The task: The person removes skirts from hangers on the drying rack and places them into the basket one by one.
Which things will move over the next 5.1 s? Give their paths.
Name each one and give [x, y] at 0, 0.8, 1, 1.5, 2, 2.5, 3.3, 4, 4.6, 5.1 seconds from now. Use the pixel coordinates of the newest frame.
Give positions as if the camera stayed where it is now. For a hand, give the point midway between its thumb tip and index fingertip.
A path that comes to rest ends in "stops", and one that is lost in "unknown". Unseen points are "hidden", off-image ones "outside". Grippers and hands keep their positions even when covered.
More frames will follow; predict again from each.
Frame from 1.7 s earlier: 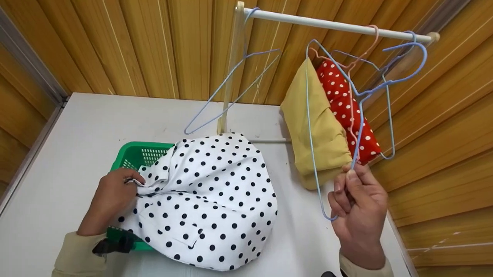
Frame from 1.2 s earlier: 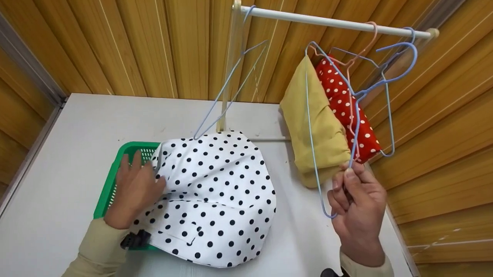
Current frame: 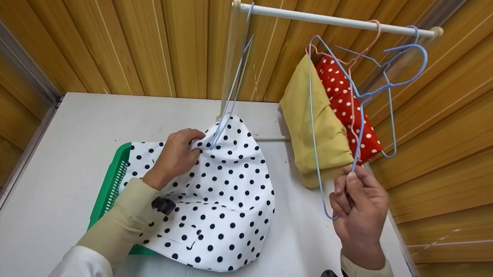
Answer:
white skirt with black polka dots: [212, 196] [208, 215] [199, 207] [192, 202] [197, 199] [185, 201] [194, 199] [182, 202] stops
blue wire hanger: [343, 118] [339, 122] [340, 123] [343, 124] [343, 125] [337, 122] [316, 105] [294, 83] [274, 89] [272, 88]
left hand: [205, 147] [199, 194] [220, 228] [214, 230] [201, 169] [221, 199] [201, 210] [99, 205] stops
right hand: [350, 175] [346, 176] [348, 177] [352, 178] [351, 179] [344, 175] [326, 147] [306, 118] [287, 116] [283, 117]

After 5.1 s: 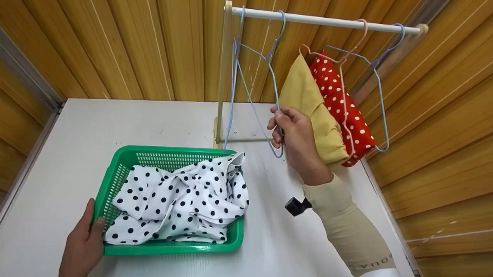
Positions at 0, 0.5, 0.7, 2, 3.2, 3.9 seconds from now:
yellow skirt: [312, 108] [312, 108] [312, 108] [312, 108] [314, 133] [315, 141]
pink wire hanger: [340, 78] [340, 78] [340, 78] [339, 82] [346, 85] [348, 91]
right hand: [278, 114] [282, 117] [289, 118] [346, 121] [357, 128] [358, 142]

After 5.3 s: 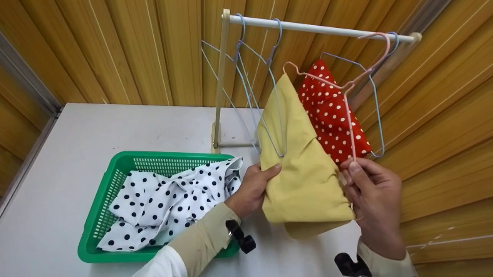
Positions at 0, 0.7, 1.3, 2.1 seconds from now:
yellow skirt: [300, 165] [299, 169] [284, 176] hidden
pink wire hanger: [335, 115] [351, 116] [342, 115] hidden
left hand: [286, 167] [261, 177] [239, 192] unknown
right hand: [351, 166] [364, 158] [356, 157] unknown

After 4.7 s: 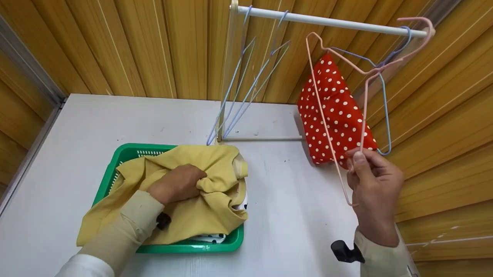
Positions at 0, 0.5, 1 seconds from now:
left hand: [203, 191] [221, 174] [220, 161]

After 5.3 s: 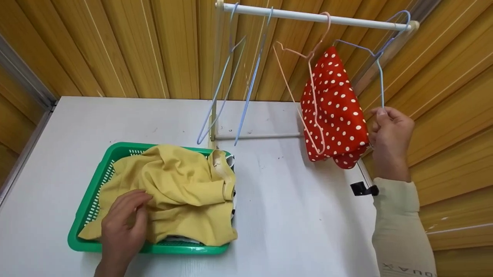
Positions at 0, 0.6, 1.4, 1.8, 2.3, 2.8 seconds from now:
red skirt with white polka dots: [334, 112] [327, 116] [322, 121] [324, 128] [320, 133] [312, 139]
blue wire hanger: [370, 81] [368, 83] [364, 92] [369, 92] [373, 92] [376, 95]
left hand: [151, 203] [254, 197] [290, 134] [293, 134] [289, 143] [269, 153]
right hand: [378, 111] [380, 118] [384, 142] [386, 145] [394, 142] [399, 139]

